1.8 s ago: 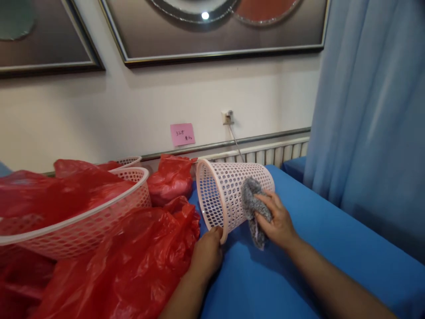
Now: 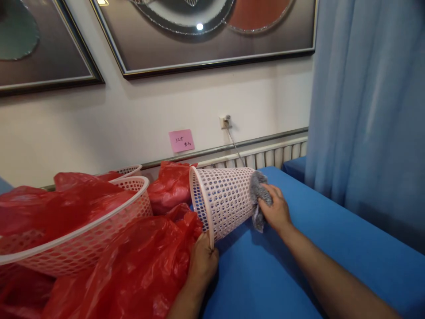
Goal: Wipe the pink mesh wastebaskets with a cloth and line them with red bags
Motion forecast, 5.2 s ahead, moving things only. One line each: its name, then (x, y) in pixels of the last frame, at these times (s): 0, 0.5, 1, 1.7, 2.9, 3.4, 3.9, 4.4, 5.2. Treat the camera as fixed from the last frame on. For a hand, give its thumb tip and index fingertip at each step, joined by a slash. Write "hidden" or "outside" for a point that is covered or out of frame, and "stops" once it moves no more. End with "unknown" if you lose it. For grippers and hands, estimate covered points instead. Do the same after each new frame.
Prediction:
pink mesh wastebasket: (224, 198) (225, 199) (229, 195) hidden (229, 199) (233, 194) (228, 200) (228, 196) (228, 196)
gray speckled cloth: (259, 197) (259, 198) (230, 233) (234, 231) (269, 195) (233, 234) (272, 193) (235, 233) (238, 236)
left hand: (212, 255)/(226, 232) (214, 255)/(228, 232) (222, 247)/(232, 236) unknown
right hand: (262, 199)/(260, 187) (262, 201)/(260, 188) (239, 243)/(227, 223) (243, 244)/(230, 223) (270, 195)/(271, 184) (244, 254)/(227, 235) (274, 193)/(274, 182) (244, 244)/(232, 223) (248, 255)/(232, 234)

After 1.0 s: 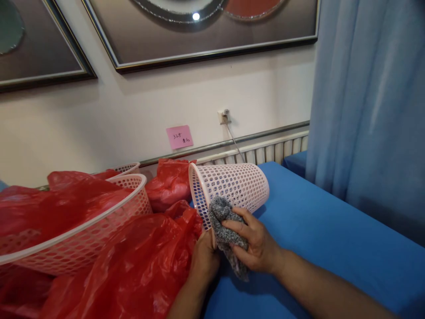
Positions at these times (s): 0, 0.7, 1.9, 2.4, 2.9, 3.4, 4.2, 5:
pink mesh wastebasket: (228, 191) hidden (228, 196) (231, 191) (227, 197) (227, 193) (227, 193) (223, 202)
gray speckled cloth: (228, 230) (232, 229) (268, 191) (232, 232) (271, 189) (233, 231) (236, 234) (260, 197)
right hand: (237, 240)/(225, 220) (241, 242)/(228, 220) (269, 191)/(270, 180) (243, 251)/(225, 233) (273, 189)/(273, 178) (242, 241)/(230, 220) (246, 253)/(230, 232) (263, 199)/(261, 184)

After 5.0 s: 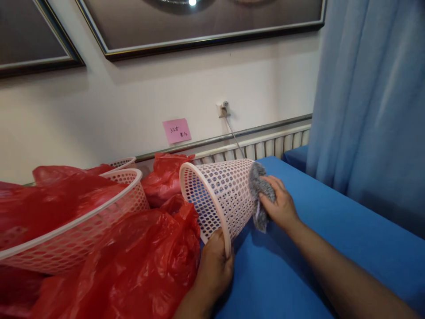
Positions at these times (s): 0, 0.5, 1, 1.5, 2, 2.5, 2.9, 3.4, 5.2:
pink mesh wastebasket: (221, 197) (221, 197) (215, 194) (231, 190) (230, 186) (226, 188) (235, 188) stops
gray speckled cloth: (260, 192) (266, 188) (237, 219) (259, 192) (234, 219) (248, 202) (269, 183) (234, 229) (243, 232)
left hand: (231, 247)/(239, 229) (227, 247)/(237, 232) (209, 235)/(198, 220) (218, 230)/(219, 228) (223, 236)/(225, 225) (223, 234)/(225, 229) (222, 234)/(226, 228) (227, 243)/(232, 236) (228, 249)/(236, 241)
right hand: (263, 193)/(261, 178) (267, 188)/(267, 177) (248, 229)/(234, 211) (262, 195)/(262, 179) (246, 227)/(237, 206) (254, 209)/(248, 192) (272, 187)/(271, 173) (245, 244)/(229, 224) (252, 243)/(236, 222)

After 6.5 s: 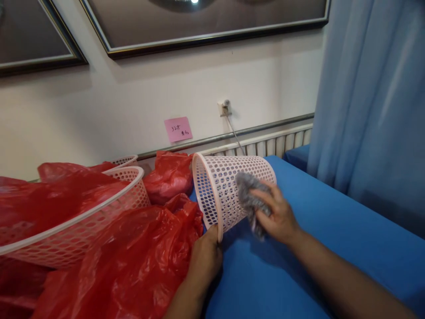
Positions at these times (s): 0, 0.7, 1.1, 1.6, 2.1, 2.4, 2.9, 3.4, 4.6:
pink mesh wastebasket: hidden (232, 186) (229, 192) (231, 187) (229, 193) (230, 191) (231, 193) (232, 195) (218, 196)
gray speckled cloth: (252, 199) (237, 231) (277, 181) (243, 232) (277, 187) (250, 221) (244, 228) hidden (264, 201)
right hand: (261, 209)/(252, 192) (252, 250)/(228, 238) (279, 186)/(279, 172) (254, 242)/(236, 223) (279, 184)/(278, 174) (261, 229)/(246, 210) (260, 244)/(238, 227) unknown

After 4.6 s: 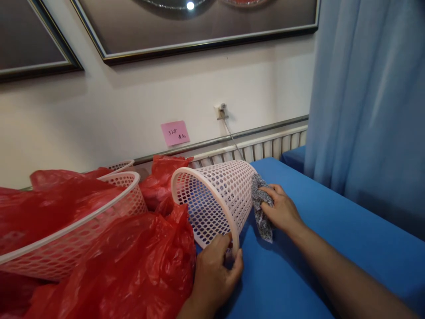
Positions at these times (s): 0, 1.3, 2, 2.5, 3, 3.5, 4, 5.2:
pink mesh wastebasket: (215, 201) (225, 196) (225, 193) (226, 195) (239, 197) (231, 193) (223, 189) (218, 183)
gray speckled cloth: (262, 205) (245, 224) (242, 233) (250, 210) (293, 182) (292, 201) (286, 196) (262, 199)
left hand: (236, 250)/(236, 247) (226, 255)/(237, 250) (229, 252)/(238, 240) (224, 241)/(226, 232) (197, 224)/(197, 218) unknown
right hand: (264, 203)/(257, 189) (256, 234)/(243, 214) (251, 243)/(238, 222) (258, 214)/(252, 196) (291, 178)/(288, 175) (292, 191)/(283, 182) (289, 185)/(283, 180) (263, 199)/(261, 183)

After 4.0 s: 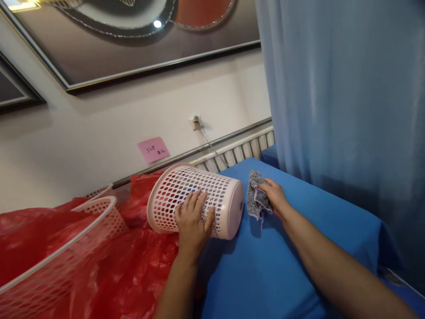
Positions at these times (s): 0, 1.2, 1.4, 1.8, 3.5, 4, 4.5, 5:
pink mesh wastebasket: (196, 201) (193, 196) (191, 195) (186, 198) (185, 198) stops
gray speckled cloth: (257, 196) (238, 202) (241, 221) (238, 231) (228, 240) (233, 211) (235, 201) (232, 223)
left hand: (210, 207)/(207, 193) (209, 213)/(203, 200) (209, 213)/(204, 203) (197, 208)/(191, 196) stops
right hand: (257, 186)/(255, 181) (238, 202)/(236, 187) (238, 213)/(232, 202) (237, 228)/(226, 217) (225, 230)/(224, 224) (230, 209)/(237, 195) (232, 199)/(238, 184) (228, 214)/(229, 206)

